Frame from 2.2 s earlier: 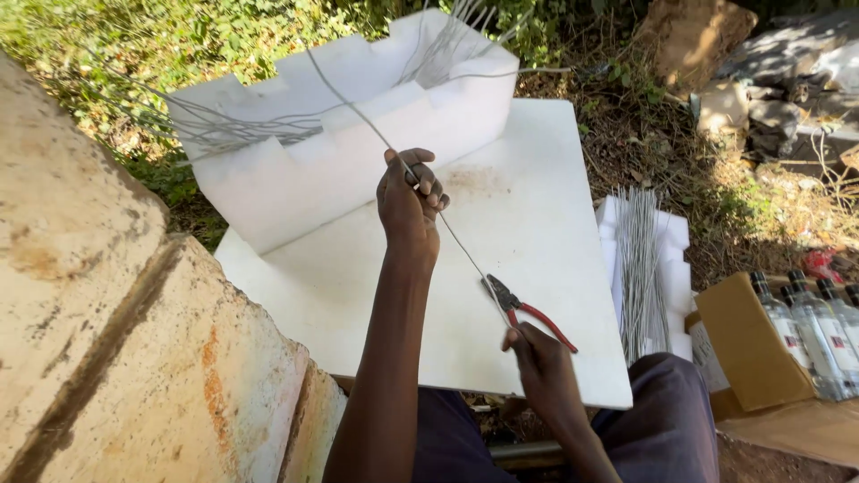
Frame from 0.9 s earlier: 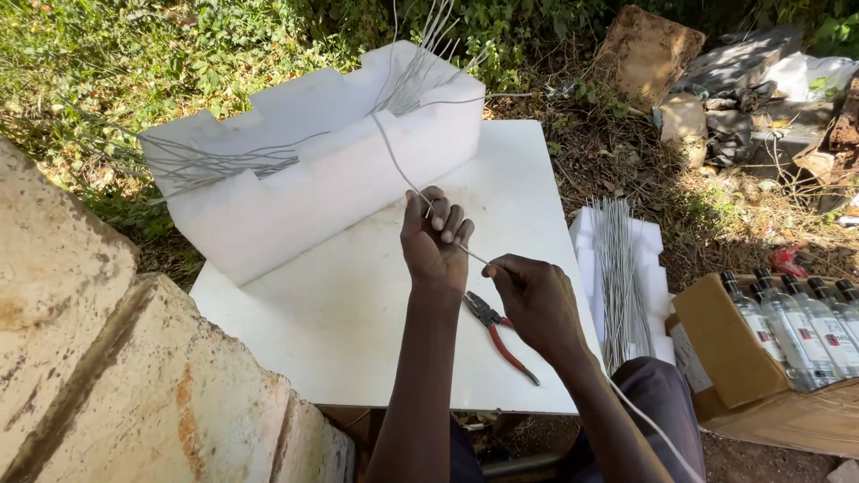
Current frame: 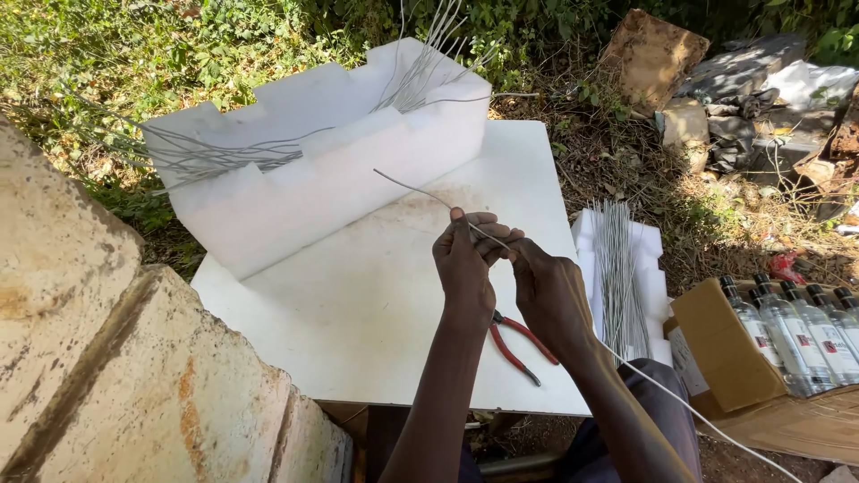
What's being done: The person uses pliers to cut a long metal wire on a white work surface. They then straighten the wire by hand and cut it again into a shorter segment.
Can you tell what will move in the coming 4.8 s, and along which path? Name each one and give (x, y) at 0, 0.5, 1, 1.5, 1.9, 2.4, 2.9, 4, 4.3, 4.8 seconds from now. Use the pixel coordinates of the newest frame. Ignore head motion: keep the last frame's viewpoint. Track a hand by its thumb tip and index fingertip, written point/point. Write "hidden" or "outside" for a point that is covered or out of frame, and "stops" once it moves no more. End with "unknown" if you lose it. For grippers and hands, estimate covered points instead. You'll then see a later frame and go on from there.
long gray metal wire: (570, 315) (592, 308) (567, 305) (528, 283) (540, 284) (536, 289) (527, 269) (543, 275) (532, 279) (542, 291)
left hand: (455, 208)/(495, 216) (460, 207)/(496, 212) (441, 201)/(479, 229) (425, 194)/(460, 222) (429, 191)/(463, 223) (426, 185)/(457, 223) (403, 185)/(436, 182) (399, 180)/(406, 175) (391, 169)/(401, 170) (345, 162)/(374, 170)
right hand: (517, 252)/(511, 263) (521, 258)/(506, 256) (521, 265)/(510, 272) (522, 270)/(503, 287) (515, 261)/(529, 300) (504, 264)/(521, 303) (565, 295)/(554, 309) (618, 321)/(625, 346) (603, 326)/(611, 353) (614, 336)/(618, 360)

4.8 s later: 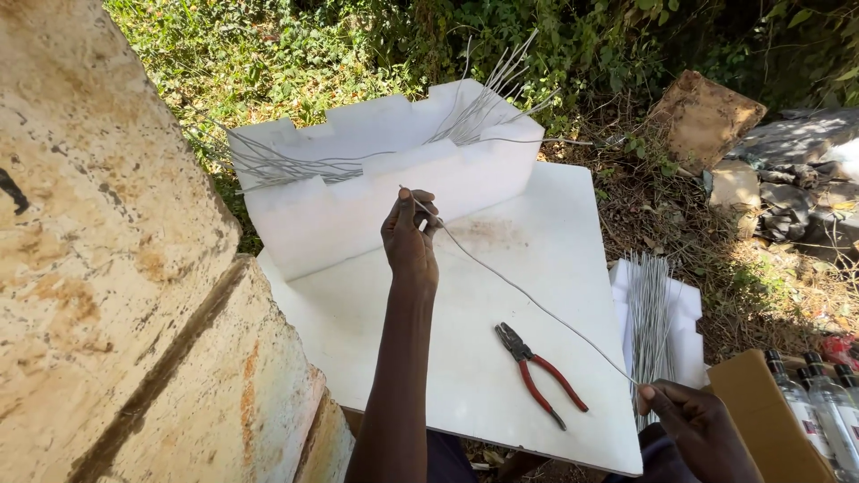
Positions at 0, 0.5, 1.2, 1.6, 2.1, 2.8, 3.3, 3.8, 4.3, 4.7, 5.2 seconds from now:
long gray metal wire: (577, 333) (577, 326) (580, 347) (575, 353) (566, 348) (564, 343) (549, 336) (543, 341) (469, 309) (460, 311) (437, 299)
left hand: (405, 187)/(430, 197) (402, 194)/(423, 207) (480, 225)/(486, 211) (475, 221)/(472, 228) (460, 238)/(477, 251) (453, 253)/(462, 262) (474, 281)/(478, 282) (446, 279)/(455, 266) (381, 287)/(403, 284) (384, 277)/(409, 284) (360, 281)/(383, 284)
right hand: (647, 390)/(648, 416) (640, 382)/(646, 410) (628, 398)/(630, 431) (618, 396)/(622, 429) (598, 382)/(605, 415) (591, 361)/(599, 390) (574, 352)/(577, 376) (563, 350)/(566, 373) (528, 325)/(525, 334) (521, 329)/(518, 334) (520, 319)/(516, 310)

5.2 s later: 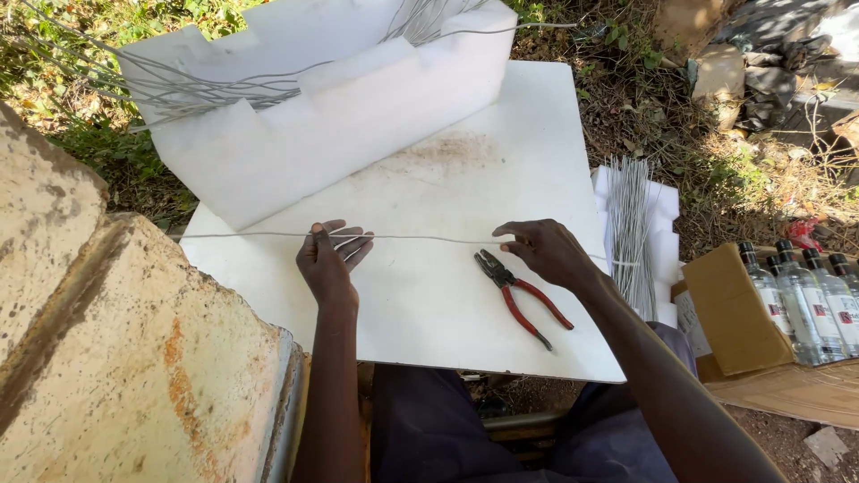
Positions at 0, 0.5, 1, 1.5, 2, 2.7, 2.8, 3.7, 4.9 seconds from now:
long gray metal wire: (409, 237) (437, 259) (399, 247) (382, 259) (390, 268) (393, 244) (393, 242) (396, 243) (380, 263)
red-handled pliers: (514, 287) (512, 291) (544, 312) (603, 256) (580, 212) (601, 228) (603, 226) (616, 242) (618, 216)
left hand: (318, 227)/(346, 227) (429, 260)/(422, 251) (396, 252)/(396, 249) (380, 261)/(385, 268) (387, 271)/(388, 286) (397, 248)/(398, 253) (399, 245)/(401, 249) (402, 247)/(406, 245) (404, 261)/(408, 264)
right hand: (502, 249)/(497, 240) (520, 326)/(531, 288) (560, 334)/(551, 313) (599, 283)/(609, 246) (581, 229)/(584, 197) (604, 250)/(609, 216) (602, 252)/(606, 218) (610, 265)/(622, 234) (617, 239)/(622, 208)

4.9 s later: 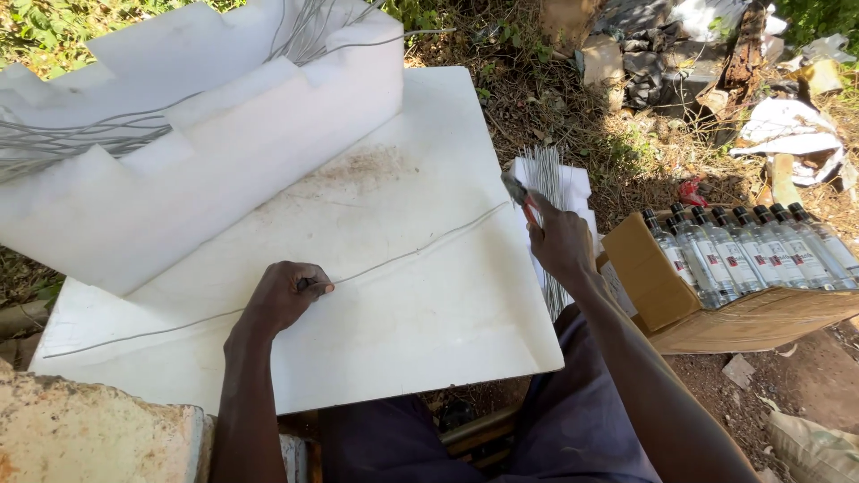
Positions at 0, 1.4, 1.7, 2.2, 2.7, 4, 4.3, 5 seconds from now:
long gray metal wire: (295, 294) (284, 299) (288, 298) (312, 282) (315, 287) (325, 281) (318, 283) (336, 285)
red-handled pliers: (526, 205) (466, 241) (482, 251) (521, 242) (518, 237) (461, 256) (473, 256) (450, 268)
left hand: (322, 287)/(327, 289) (326, 291)/(326, 297) (327, 292)/(330, 296) (329, 276)/(336, 277) (331, 279)/(335, 286) (349, 278)/(342, 293) (346, 277)/(342, 290) (360, 281)/(368, 279)
right hand: (529, 227)/(528, 197) (477, 266)/(467, 230) (488, 274)/(486, 239) (522, 269)/(528, 234) (519, 267)/(521, 233) (471, 288)/(467, 247) (483, 287)/(480, 250) (461, 290)/(453, 254)

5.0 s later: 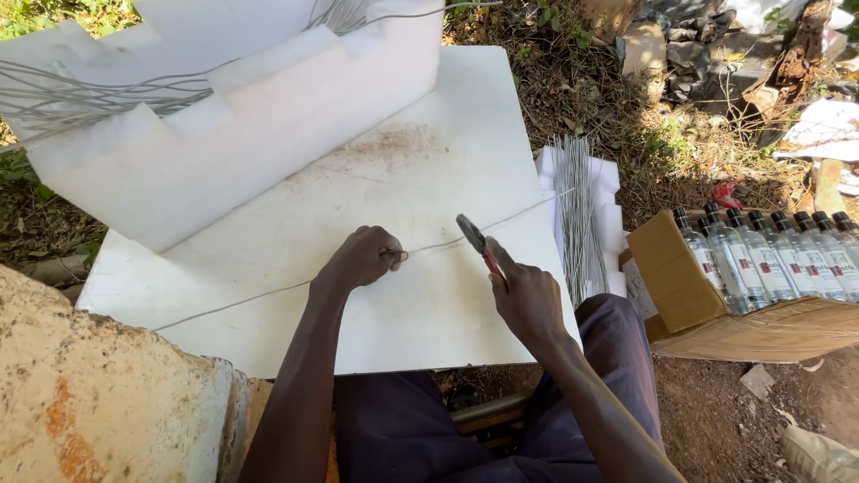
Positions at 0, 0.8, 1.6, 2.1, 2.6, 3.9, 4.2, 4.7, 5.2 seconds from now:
long gray metal wire: (369, 263) (375, 264) (397, 265) (395, 268) (394, 266) (388, 258) (388, 259) (398, 255) (404, 254)
red-handled pliers: (487, 254) (501, 250) (509, 253) (509, 260) (507, 250) (517, 255) (510, 255) (520, 251) (507, 247)
left hand: (393, 260)/(401, 259) (380, 261)/(385, 263) (395, 262)/(390, 273) (396, 266)/(388, 276) (399, 263)/(387, 274) (387, 258)/(383, 271) stops
right hand: (497, 277)/(491, 240) (506, 275)/(508, 241) (517, 279)/(514, 243) (517, 285)/(513, 248) (512, 281)/(511, 239) (521, 283)/(525, 246) (521, 279)/(516, 243) (526, 277)/(522, 243) (516, 276)/(515, 238)

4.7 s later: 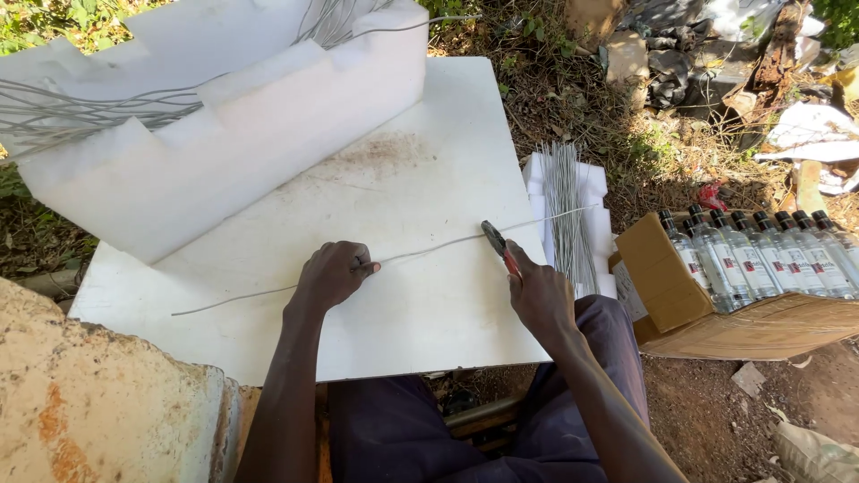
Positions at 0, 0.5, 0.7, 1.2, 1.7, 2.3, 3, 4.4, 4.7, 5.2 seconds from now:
long gray metal wire: (387, 260) (393, 259) (390, 259) (393, 259) (393, 259) (394, 261) (387, 261) (438, 263) (438, 261) (445, 256)
red-handled pliers: (506, 254) (493, 250) (484, 248) (481, 247) (484, 242) (488, 277) (505, 279) (505, 259) (503, 254) (522, 260)
left hand: (371, 269)/(366, 276) (367, 269)/(371, 273) (366, 269)/(372, 271) (371, 269)/(372, 276) (373, 268)/(374, 272) (370, 271)/(376, 278) (361, 273)/(368, 279) (367, 290)/(365, 301) (368, 289)/(369, 294) (380, 286)/(376, 302)
right hand: (512, 279)/(508, 246) (502, 278)/(500, 240) (493, 276)/(489, 241) (489, 273)/(485, 237) (489, 271)/(488, 232) (493, 302)/(491, 266) (509, 301)/(510, 265) (509, 290)/(512, 252) (509, 287)/(505, 251) (524, 286)/(526, 256)

